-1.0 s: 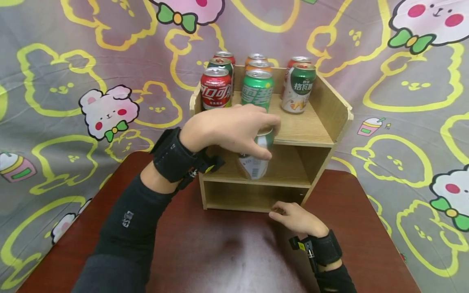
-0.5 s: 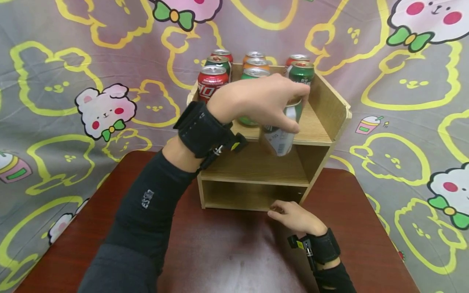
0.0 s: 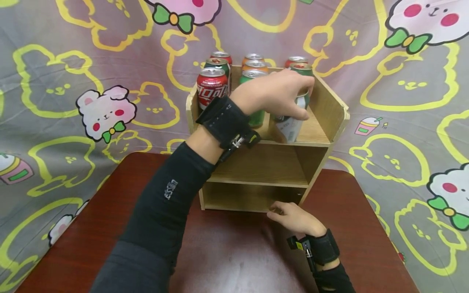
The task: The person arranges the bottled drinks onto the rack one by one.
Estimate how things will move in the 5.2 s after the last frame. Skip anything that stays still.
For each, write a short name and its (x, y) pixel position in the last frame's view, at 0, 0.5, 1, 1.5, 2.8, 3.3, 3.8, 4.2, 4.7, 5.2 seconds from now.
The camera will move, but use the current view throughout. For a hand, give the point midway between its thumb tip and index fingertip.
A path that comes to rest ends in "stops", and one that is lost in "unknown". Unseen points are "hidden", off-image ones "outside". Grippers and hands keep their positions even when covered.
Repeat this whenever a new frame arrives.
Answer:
green and white kvass can: (292, 116) (297, 111) (299, 108) (300, 106) (300, 102) stops
left hand: (307, 107) (314, 101) (317, 94) (314, 94) (315, 91) (307, 97) (308, 98) (313, 98) (315, 97) (311, 96)

